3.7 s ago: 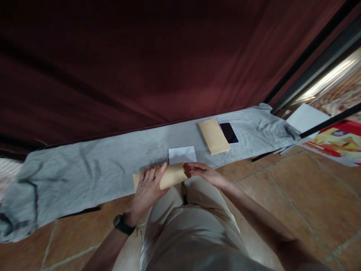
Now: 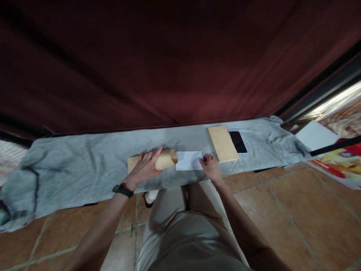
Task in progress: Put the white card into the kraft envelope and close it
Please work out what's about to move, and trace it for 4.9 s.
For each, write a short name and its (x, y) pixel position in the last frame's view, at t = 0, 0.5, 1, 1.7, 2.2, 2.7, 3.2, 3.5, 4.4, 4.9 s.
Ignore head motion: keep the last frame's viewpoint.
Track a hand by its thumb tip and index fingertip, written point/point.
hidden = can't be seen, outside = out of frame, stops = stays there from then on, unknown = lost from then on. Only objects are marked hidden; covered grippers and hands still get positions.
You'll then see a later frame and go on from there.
kraft envelope: (152, 162) (151, 163) (151, 163) (151, 164) (151, 163) (153, 161) (160, 164) (164, 164) (168, 162) (169, 161)
left hand: (160, 169)/(162, 149) (157, 170)/(161, 150) (157, 172)/(161, 151) (156, 173)/(161, 151) (158, 171)/(162, 150) (160, 170)/(163, 150) (166, 173)/(170, 152) (169, 173)/(174, 153) (171, 173)/(178, 153) (172, 173)/(180, 153)
right hand: (201, 160)/(203, 158) (197, 162)/(202, 158) (200, 160)/(203, 162) (199, 161)/(199, 162) (198, 163)/(197, 163) (196, 163)/(195, 165) (186, 161)/(185, 166) (182, 164)/(180, 167) (187, 164)/(191, 158) unknown

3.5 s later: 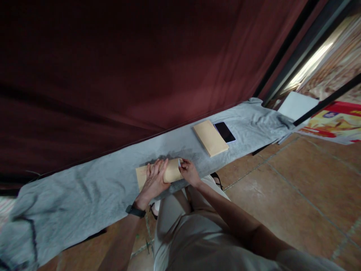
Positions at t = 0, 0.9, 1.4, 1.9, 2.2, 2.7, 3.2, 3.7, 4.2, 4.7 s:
kraft envelope: (160, 173) (163, 170) (163, 170) (172, 153) (172, 152) (180, 154) stops
left hand: (167, 181)/(167, 160) (169, 180)/(170, 159) (170, 180)/(172, 159) (166, 173)/(157, 165) (186, 172)/(180, 164) (179, 173)/(169, 164) (179, 172)/(172, 164) (183, 175)/(183, 167) (181, 171)/(183, 168) (186, 177)/(188, 169)
right hand: (178, 168)/(177, 172) (183, 167)/(186, 160) unknown

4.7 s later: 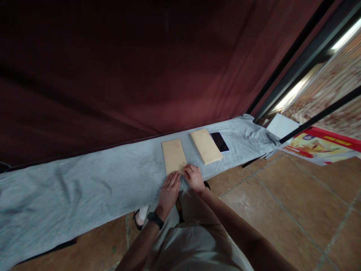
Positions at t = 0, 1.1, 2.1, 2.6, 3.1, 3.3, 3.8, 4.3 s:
left hand: (178, 184)/(181, 175) (190, 170)/(188, 159) (178, 188)/(177, 177) (176, 188)/(172, 178) (170, 178)/(169, 174) (170, 175)/(163, 168) (181, 168)/(171, 159) (181, 174)/(179, 174)
right hand: (185, 172)/(182, 172) (183, 188)/(179, 180) (180, 188)/(177, 177) (182, 185)/(180, 175) (175, 189)/(173, 178) (175, 189)/(174, 178) (184, 175)/(179, 168) (183, 172)/(185, 175)

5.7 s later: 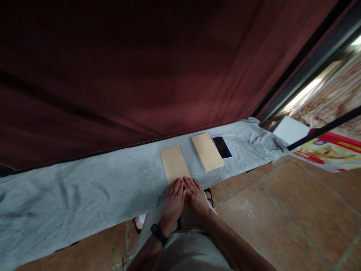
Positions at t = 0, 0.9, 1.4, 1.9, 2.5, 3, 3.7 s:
left hand: (183, 192)/(184, 183) (182, 194)/(183, 183) (179, 197)/(181, 185) (181, 193)/(182, 182) (176, 193)/(178, 185) (175, 182)/(176, 177) (176, 184)/(172, 183)
right hand: (185, 194)/(181, 183) (183, 172)/(182, 164) (184, 193)/(181, 183) (186, 193)/(182, 183) (188, 180)/(187, 175) (178, 175)/(178, 174) (183, 182)/(184, 184)

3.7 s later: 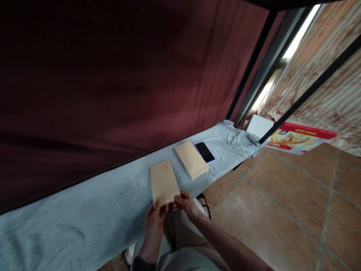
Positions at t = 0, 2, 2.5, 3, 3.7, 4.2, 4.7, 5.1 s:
kraft envelope: (164, 183) (164, 181) (164, 179) (164, 178) (163, 178) (157, 172) (166, 178) (168, 180)
left hand: (165, 200)/(161, 200) (169, 199)/(167, 201) (161, 198)/(158, 197) (170, 203)/(173, 199) (170, 205)/(173, 195) (164, 192)/(167, 189) (166, 193)/(163, 194) (168, 197)/(163, 197)
right hand: (172, 197)/(174, 198) (179, 190)/(183, 191) (182, 195)/(177, 192) (179, 206)/(172, 196) (180, 191)/(178, 184) (175, 185)/(174, 181) (172, 192)/(173, 190) (177, 193)/(178, 190)

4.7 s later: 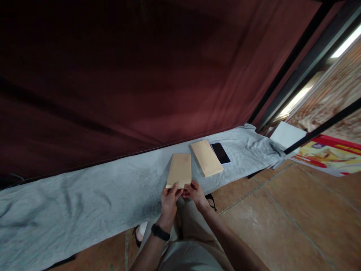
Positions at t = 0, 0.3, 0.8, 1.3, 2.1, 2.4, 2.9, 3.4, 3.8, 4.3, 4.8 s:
left hand: (179, 184)/(175, 185) (179, 189)/(174, 188) (180, 189)/(178, 189) (179, 189)/(175, 190) (181, 185)/(177, 185) (182, 184)/(178, 184) (179, 186)/(173, 186) (177, 190)/(176, 189) (190, 200)/(188, 188) (187, 202)/(185, 188) (190, 200)/(189, 187)
right hand: (184, 184)/(185, 184) (189, 187)/(189, 184) (184, 199)/(180, 189) (190, 199)/(186, 188) unknown

